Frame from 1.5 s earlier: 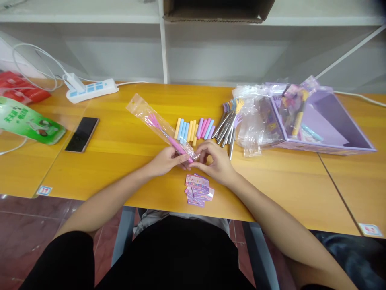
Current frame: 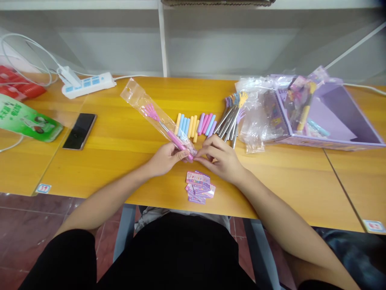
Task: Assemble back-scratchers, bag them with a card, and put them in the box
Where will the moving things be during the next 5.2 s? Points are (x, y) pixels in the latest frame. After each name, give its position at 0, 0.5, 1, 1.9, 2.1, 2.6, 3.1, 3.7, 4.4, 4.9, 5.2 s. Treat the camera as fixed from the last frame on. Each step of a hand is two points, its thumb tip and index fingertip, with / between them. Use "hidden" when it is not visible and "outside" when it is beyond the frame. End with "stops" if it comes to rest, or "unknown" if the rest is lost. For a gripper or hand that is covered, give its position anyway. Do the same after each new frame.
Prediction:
pink back-scratcher: (169, 134) (171, 134) (175, 132) (176, 135) (176, 137) (176, 136) (177, 134) (169, 152) (181, 183) (180, 196) (178, 208)
clear plastic bag: (157, 118) (162, 124) (168, 120) (166, 124) (167, 126) (167, 124) (164, 118) (166, 141) (182, 178) (181, 191) (180, 195)
pink and purple label card: (187, 151) (187, 151) (187, 151) (187, 151) (187, 151) (187, 151) (187, 151) (187, 151) (193, 153) (201, 157) (209, 144)
left hand: (193, 152)/(190, 156) (195, 155)/(192, 159) (190, 150)/(196, 159) (196, 167)/(195, 160) (196, 165)/(196, 159) (196, 163)/(195, 158) (196, 160)/(193, 157) (167, 123)/(163, 130) (188, 153)/(183, 147) (188, 152)/(182, 161) (191, 150)/(184, 160)
right hand: (196, 159)/(194, 158) (198, 162)/(191, 162) (195, 164)/(193, 160) (194, 160)/(198, 154) (195, 158)/(199, 149) (194, 158)/(200, 161) (195, 154)/(198, 160) (188, 181)/(189, 177) (194, 178)/(199, 168) (197, 159)/(204, 160) (208, 147)/(206, 149)

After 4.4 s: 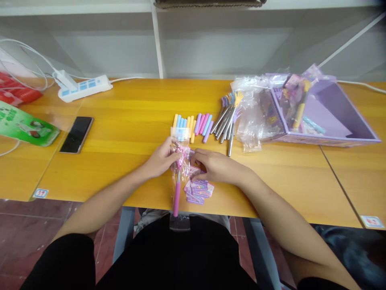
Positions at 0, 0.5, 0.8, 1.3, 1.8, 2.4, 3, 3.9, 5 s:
pink back-scratcher: (179, 184) (178, 198) (175, 209) (177, 209) (179, 210) stops
clear plastic bag: (180, 179) (179, 192) (178, 196) (180, 198) (181, 199) stops
pink and purple label card: (190, 154) (198, 157) (205, 144) (193, 155) (192, 156) (191, 160) (188, 168) (189, 170) (190, 171)
left hand: (184, 154)/(180, 148) (185, 152)/(179, 162) (188, 151)/(181, 161) (189, 152)/(186, 155) (190, 167)/(188, 153) (192, 162)/(189, 155) (190, 168)/(191, 152) (190, 165)/(190, 165) (191, 181)/(191, 155)
right hand: (192, 179)/(196, 168) (194, 160)/(201, 160) (204, 148)/(203, 150) (193, 160)/(196, 157) (194, 161)/(194, 152) (193, 165)/(188, 157) (195, 155)/(193, 151) stops

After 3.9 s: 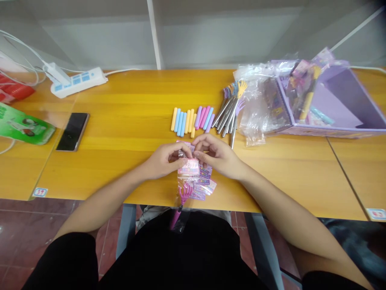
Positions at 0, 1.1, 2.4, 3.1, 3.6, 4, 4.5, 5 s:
pink back-scratcher: (180, 206) (181, 206) (181, 207) (186, 169) (311, 60) (298, 95) stops
clear plastic bag: (183, 196) (184, 196) (184, 197) (180, 157) (325, 35) (297, 86) stops
pink and purple label card: (189, 167) (190, 167) (190, 168) (156, 121) outside (297, 57) stops
left hand: (190, 161)/(190, 161) (192, 177)/(191, 151) (191, 188)/(190, 157) (170, 132)/(164, 126) (166, 131)/(179, 130) (172, 139)/(180, 135) (178, 144)/(171, 146) (171, 130)/(174, 123)
right hand: (193, 153)/(193, 146) (195, 152)/(194, 145) (192, 169)/(191, 158) (191, 186)/(192, 181) (295, 88)/(297, 81) unknown

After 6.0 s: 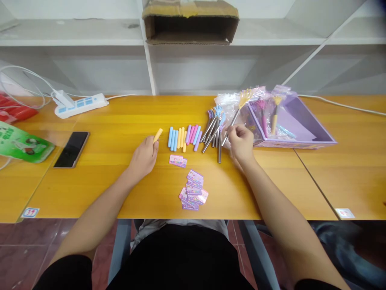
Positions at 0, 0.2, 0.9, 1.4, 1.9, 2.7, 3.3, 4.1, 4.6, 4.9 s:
yellow handle grip: (157, 136) (168, 144) (177, 153) (178, 155) (180, 157) (181, 158) (181, 159) (182, 160) (181, 153) (183, 151)
metal scratcher rod with yellow claw: (233, 121) (236, 125) (219, 147) (219, 147) (220, 143) (217, 145) (216, 147) (216, 148) (217, 140) (217, 139)
metal scratcher rod with blue claw: (213, 135) (215, 139) (201, 160) stops
left hand: (156, 143)/(157, 143) (166, 149)/(166, 151) (174, 156)/(178, 154) (175, 157)/(180, 156) (177, 160)/(181, 158) (177, 161)/(183, 159) (177, 162)/(184, 160) (179, 163)/(186, 162) (178, 158)/(178, 154) (172, 153)/(170, 161)
right hand: (227, 127)/(227, 133) (229, 127)/(228, 129) (216, 143)/(212, 148) (215, 144)/(211, 148) (214, 144)/(209, 147) (213, 145)/(206, 149) (209, 149)/(200, 152) (209, 151)/(197, 151) (241, 126)/(225, 133) (250, 122)/(230, 132)

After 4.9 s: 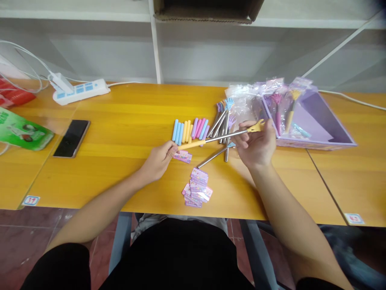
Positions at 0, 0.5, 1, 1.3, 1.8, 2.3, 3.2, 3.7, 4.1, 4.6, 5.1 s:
yellow handle grip: (189, 146) (190, 149) (190, 150) (191, 151) (191, 152) (193, 154) (196, 153) (182, 173) (184, 190) (186, 190) (150, 181)
metal scratcher rod with yellow claw: (232, 135) (231, 137) (228, 140) (225, 141) (224, 143) (223, 146) (224, 144) (210, 170) (209, 190) (202, 189) (210, 181)
left hand: (177, 147)/(174, 155) (179, 149)/(173, 162) (181, 149)/(181, 161) (181, 149)/(180, 161) (182, 150)/(186, 161) (183, 154)/(185, 165) (188, 155)/(187, 162) (179, 175)/(173, 182) (181, 195)/(178, 189) (181, 192)/(188, 184) (143, 183)/(159, 177)
right hand: (269, 116)/(242, 126) (260, 118)/(239, 135) (250, 123)/(232, 139) (250, 126)/(227, 142) (238, 131)/(222, 145) (235, 134)/(218, 148) (234, 133)/(213, 143) (228, 177)/(234, 159) (222, 188)/(213, 184) (213, 190)/(204, 179) (264, 182)/(254, 174)

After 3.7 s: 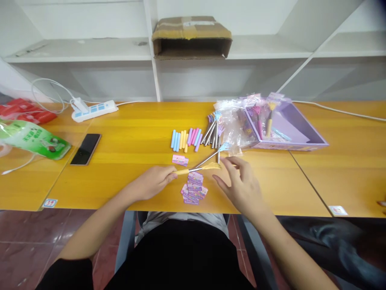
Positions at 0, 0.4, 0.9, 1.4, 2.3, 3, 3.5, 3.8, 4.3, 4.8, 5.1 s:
yellow handle grip: (180, 172) (182, 188) (185, 189) (154, 181) (132, 184) (148, 184) hidden hidden hidden (165, 185) (134, 176)
metal scratcher rod with yellow claw: (203, 168) (204, 187) (198, 187) (205, 180) (210, 188) (209, 184) (200, 193) (199, 192) (199, 187) (204, 184) (220, 180)
left hand: (177, 173)/(173, 181) (181, 191)/(178, 188) (181, 191)/(186, 184) (147, 183)/(162, 178) (134, 185)/(139, 181) (148, 186)/(154, 181) (181, 195)/(188, 189) (182, 195)/(187, 188) (182, 191)/(188, 185) (163, 185)/(172, 183) (133, 178)/(142, 176)
right hand: (219, 175)/(221, 158) (215, 184)/(207, 181) (208, 187)/(199, 178) (252, 180)/(242, 172) (279, 191)/(282, 187) (264, 187)/(264, 189) (208, 192)/(212, 196) (209, 190)/(212, 196) (211, 187)/(210, 190) (235, 185)/(232, 182) unknown

